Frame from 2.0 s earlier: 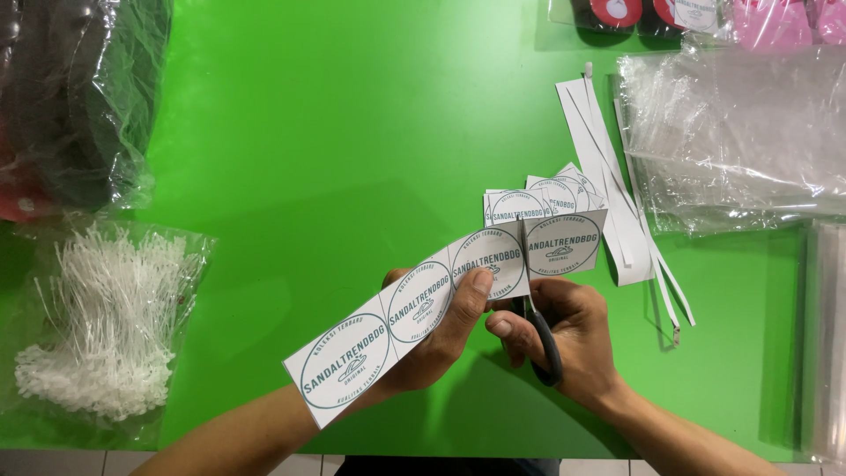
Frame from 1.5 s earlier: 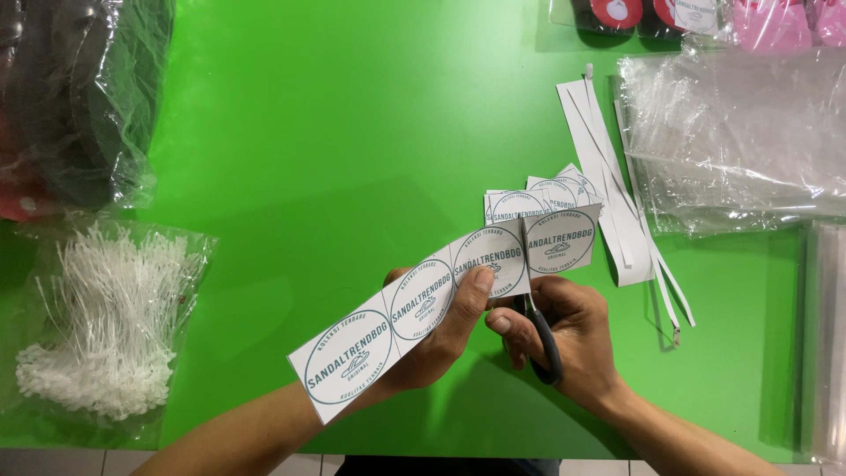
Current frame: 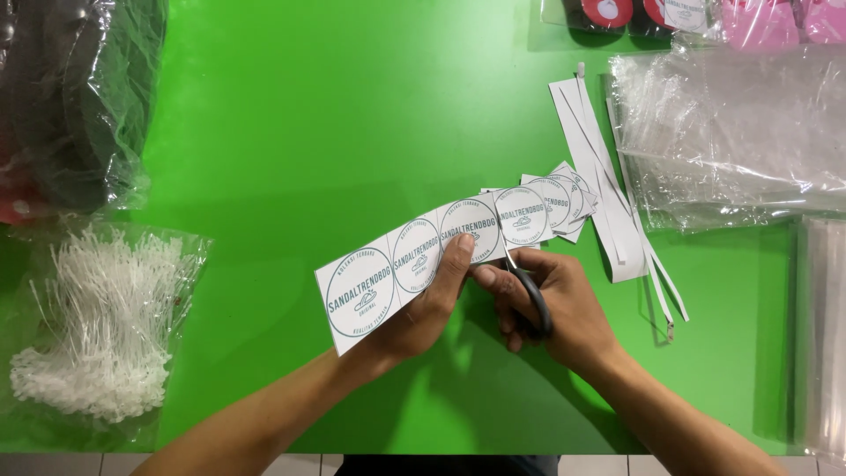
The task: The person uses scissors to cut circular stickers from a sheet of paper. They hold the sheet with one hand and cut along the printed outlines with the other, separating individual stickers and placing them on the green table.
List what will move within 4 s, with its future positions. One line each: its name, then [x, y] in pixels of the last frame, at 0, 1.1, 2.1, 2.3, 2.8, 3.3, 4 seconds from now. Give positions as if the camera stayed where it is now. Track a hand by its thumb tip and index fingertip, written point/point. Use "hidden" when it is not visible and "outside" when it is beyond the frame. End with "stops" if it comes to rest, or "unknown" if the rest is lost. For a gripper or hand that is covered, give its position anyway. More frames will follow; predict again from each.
black-handled scissors: [517, 272] [534, 292] [502, 328] [502, 328] [502, 324] stops
strip of printed stickers: [412, 262] [407, 229] [451, 261] stops
single round-logo sticker: [524, 216] [500, 198] stops
single round-logo sticker: hidden [486, 191] [523, 225] stops
left hand: [477, 218]/[495, 241] [435, 237]/[453, 239] [463, 280]/[485, 265] [462, 285]/[478, 265] [472, 272]/[474, 282] [474, 267]/[475, 283] [472, 278]/[485, 269]
right hand: [482, 271]/[491, 291] [494, 310]/[494, 283] [468, 351]/[477, 333] [467, 352]/[479, 336] [468, 349]/[481, 332] [469, 343]/[483, 335] [463, 339]/[487, 341]

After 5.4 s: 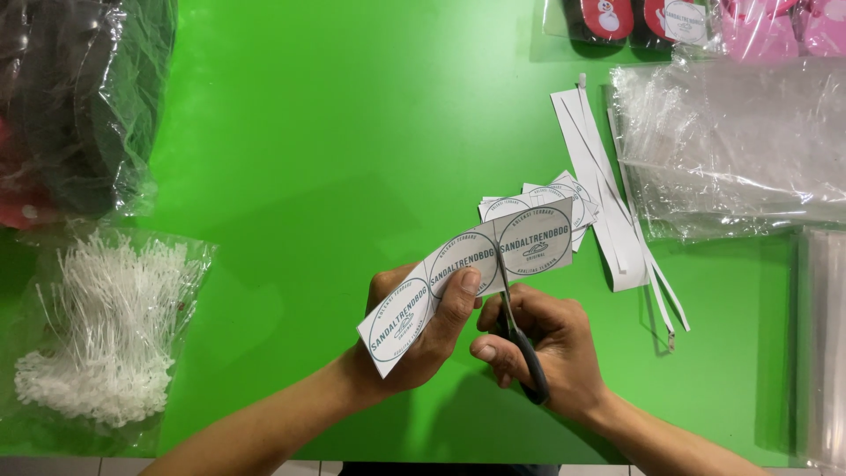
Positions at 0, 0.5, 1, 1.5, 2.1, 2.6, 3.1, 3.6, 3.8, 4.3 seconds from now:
black-handled scissors: [512, 325] [513, 324] [512, 321] [518, 319] [518, 320] [517, 316] [520, 310] [518, 301] [516, 294] [517, 282]
strip of printed stickers: [463, 270] [463, 270] [463, 268] [473, 275] [473, 275] [474, 272] [476, 267] [477, 258] [477, 251] [454, 247]
single round-logo sticker: [535, 239] [534, 239] [533, 237] [544, 246] [542, 246] [545, 246] [542, 244] [539, 238] [537, 235] [527, 224]
left hand: [472, 275]/[456, 307] [475, 276]/[459, 305] [477, 276]/[470, 298] [481, 280]/[458, 314] [481, 280]/[462, 313] [485, 281]/[470, 311] [489, 278]/[491, 301] [489, 265]/[515, 264] [488, 255]/[515, 254] [484, 241]/[496, 268]
right hand: [475, 346]/[493, 341] [475, 341]/[497, 346] [475, 340]/[504, 353] [484, 342]/[490, 327] [482, 335]/[491, 331] [481, 333]/[484, 321] [484, 325]/[488, 319] [480, 310]/[492, 316] [480, 302]/[499, 322] [481, 284]/[486, 292]

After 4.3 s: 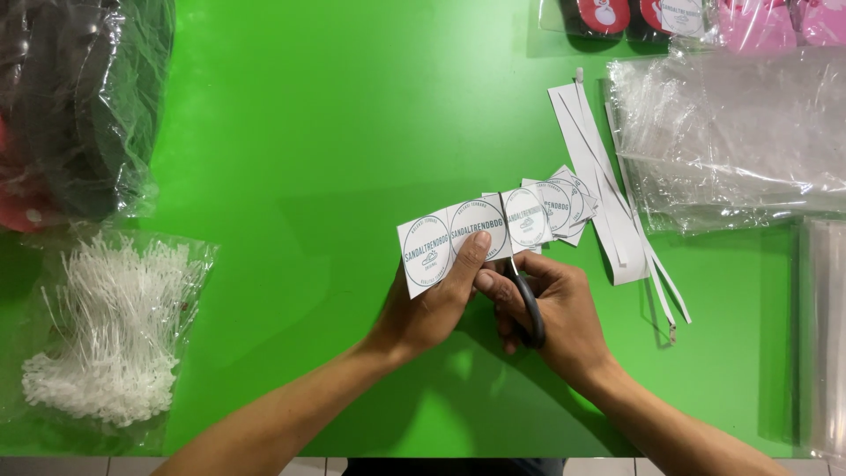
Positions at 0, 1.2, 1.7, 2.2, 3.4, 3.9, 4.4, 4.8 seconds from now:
black-handled scissors: [517, 276] [569, 277] [497, 317] [500, 318] [502, 317] stops
strip of printed stickers: [453, 242] [458, 205] [480, 230] [488, 235] stops
single round-logo sticker: [526, 218] [477, 200] stops
left hand: [483, 235]/[496, 262] [441, 234]/[450, 250] [455, 256]/[462, 254] [465, 265]/[459, 281] [465, 264]/[457, 280] [466, 261]/[456, 283] [466, 263]/[447, 290] [465, 262]/[448, 289]
right hand: [481, 279]/[487, 287] [531, 284]/[523, 263] [462, 341]/[467, 320] [466, 347]/[470, 328] [468, 344]/[470, 322] [469, 339]/[483, 334] stops

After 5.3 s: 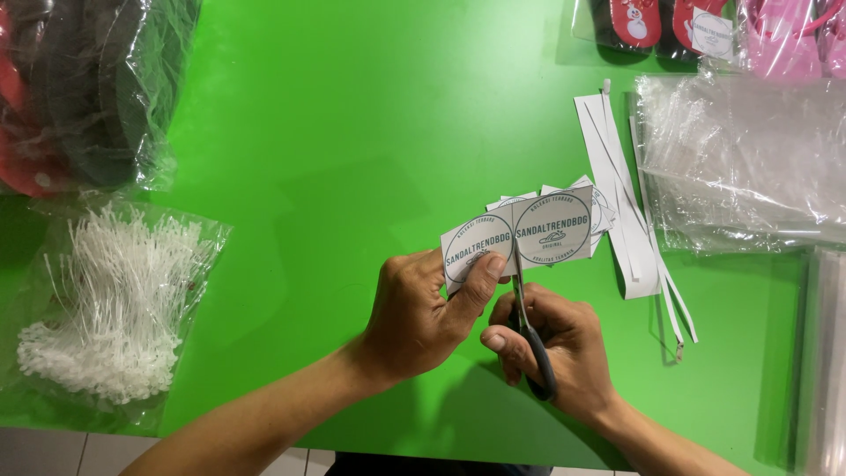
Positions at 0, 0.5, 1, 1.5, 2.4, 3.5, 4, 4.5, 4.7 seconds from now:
strip of printed stickers: [514, 238] [504, 238] [510, 249] [510, 248] [511, 249] [515, 261] [518, 262] stops
left hand: [493, 265]/[475, 286] [485, 245]/[484, 261] [488, 254]/[479, 272] [489, 254]/[478, 272] [489, 257]/[478, 275] [495, 259]/[484, 271] [496, 261]/[475, 286] [500, 267]/[473, 291] [501, 267]/[474, 291]

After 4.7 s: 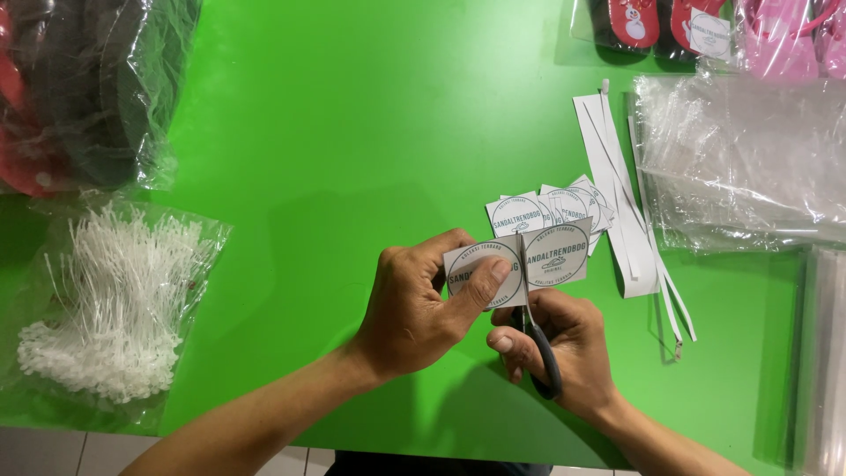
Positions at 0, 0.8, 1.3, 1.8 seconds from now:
black-handled scissors: [529, 317] [527, 315] [527, 309] [532, 295]
strip of printed stickers: [520, 263] [520, 261] [520, 257] [527, 245]
left hand: [501, 265]/[474, 290] [501, 263]/[475, 287] [501, 262]/[479, 280] [478, 230]/[456, 260]
right hand: [492, 337]/[505, 337] [490, 330]/[502, 338] [490, 322]/[505, 333] [494, 302]/[509, 318]

